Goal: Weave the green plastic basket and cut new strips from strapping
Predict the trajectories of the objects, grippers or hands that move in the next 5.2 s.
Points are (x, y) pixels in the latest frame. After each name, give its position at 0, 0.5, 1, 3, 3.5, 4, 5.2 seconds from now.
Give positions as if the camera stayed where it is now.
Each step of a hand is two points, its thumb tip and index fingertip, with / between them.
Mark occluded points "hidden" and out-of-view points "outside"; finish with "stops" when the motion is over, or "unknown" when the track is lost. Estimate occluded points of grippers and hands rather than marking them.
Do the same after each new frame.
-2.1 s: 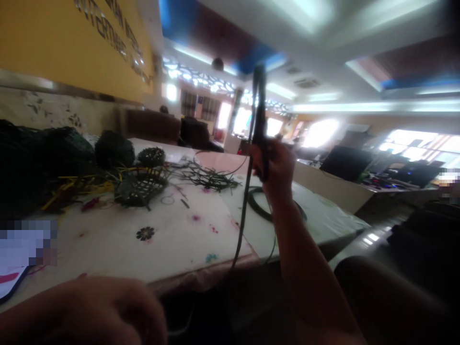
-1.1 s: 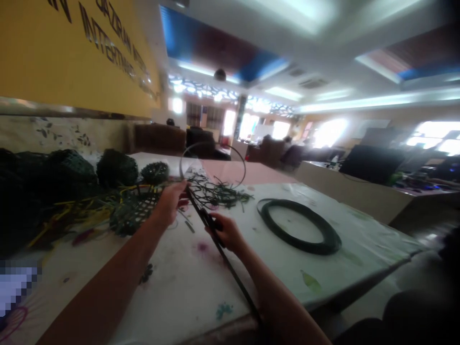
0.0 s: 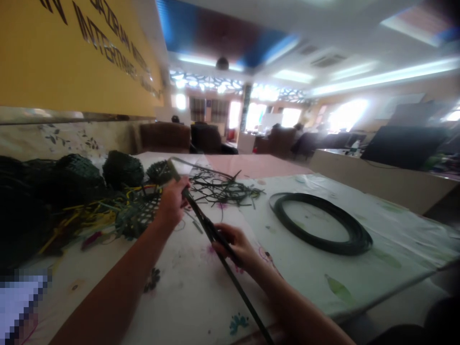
right hand: (211, 245)/(209, 233) (211, 247)/(208, 237) (208, 250)/(203, 237) (216, 249)/(219, 235) unknown

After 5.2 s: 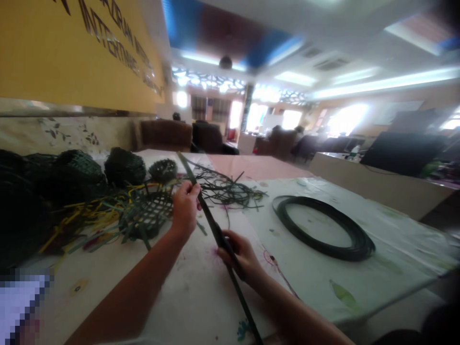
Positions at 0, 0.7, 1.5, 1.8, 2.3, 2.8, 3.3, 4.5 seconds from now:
right hand: (216, 251)/(215, 239) (216, 251)/(215, 241) (215, 254)/(214, 242) (217, 257)/(214, 248) (217, 255)/(215, 244) (215, 258)/(213, 246) (215, 258)/(213, 249) (215, 257)/(215, 243)

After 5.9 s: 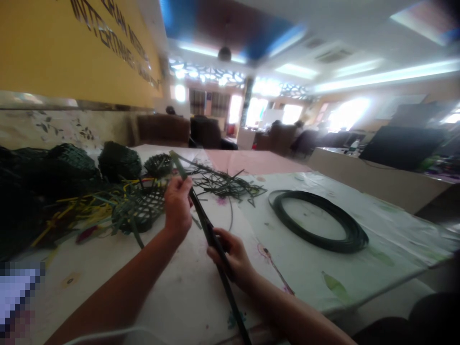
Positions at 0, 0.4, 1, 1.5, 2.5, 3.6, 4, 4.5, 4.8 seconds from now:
black-handled scissors: (217, 243) (215, 245) (216, 244) (217, 244) (217, 243) (214, 237) (214, 237) (216, 223) (252, 211)
long green plastic strap: (199, 209) (196, 210) (198, 210) (198, 210) (197, 211) (193, 214) (186, 208) (189, 211) (191, 214)
left hand: (193, 178)/(186, 189) (188, 176)/(181, 185) (191, 178)/(184, 189) (191, 177)/(182, 188) (189, 176)/(180, 185) (186, 172)/(179, 179) (168, 167)/(159, 176) unknown
right hand: (206, 251)/(206, 240) (205, 251)/(205, 246) (206, 250)/(207, 244) (205, 252)/(205, 241) (207, 250)/(205, 241) (214, 250)/(206, 243) (215, 253)/(204, 239) (221, 241)/(213, 240) (257, 225)/(240, 213)

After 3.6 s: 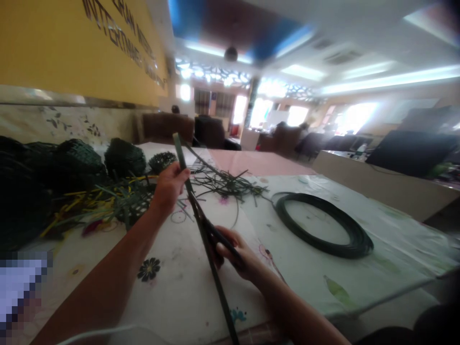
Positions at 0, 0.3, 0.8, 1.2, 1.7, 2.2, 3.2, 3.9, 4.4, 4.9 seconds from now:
black-handled scissors: (217, 235) (217, 235) (219, 221) (256, 210) (258, 225) (237, 267) (216, 237) (219, 238) (216, 243) (217, 244)
left hand: (191, 169)/(184, 176) (173, 164)/(164, 172) unknown
right hand: (217, 248)/(208, 240) (218, 250)/(206, 236) (224, 239)/(215, 238) (260, 224)/(243, 212) (258, 234)/(250, 223) (232, 284)/(226, 269) (204, 236)/(203, 232) (210, 240)/(207, 237) (205, 245)/(205, 239) (205, 247)/(205, 244)

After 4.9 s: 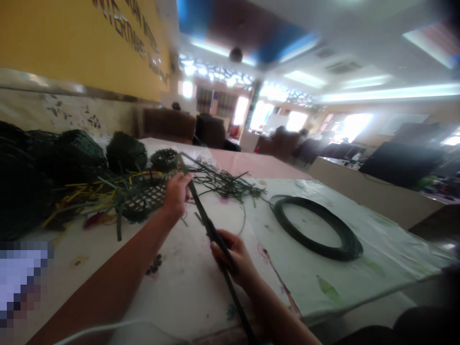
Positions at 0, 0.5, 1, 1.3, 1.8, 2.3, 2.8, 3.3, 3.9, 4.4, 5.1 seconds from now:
left hand: (195, 175)/(188, 183) (200, 179)/(195, 187) (206, 182)/(198, 191) (198, 178)/(194, 184) (203, 182)/(197, 188) (204, 181)/(197, 189) (200, 177)/(193, 185) (196, 176)/(191, 183) (199, 177)/(194, 183) (203, 180)/(197, 187) (203, 180)/(196, 188)

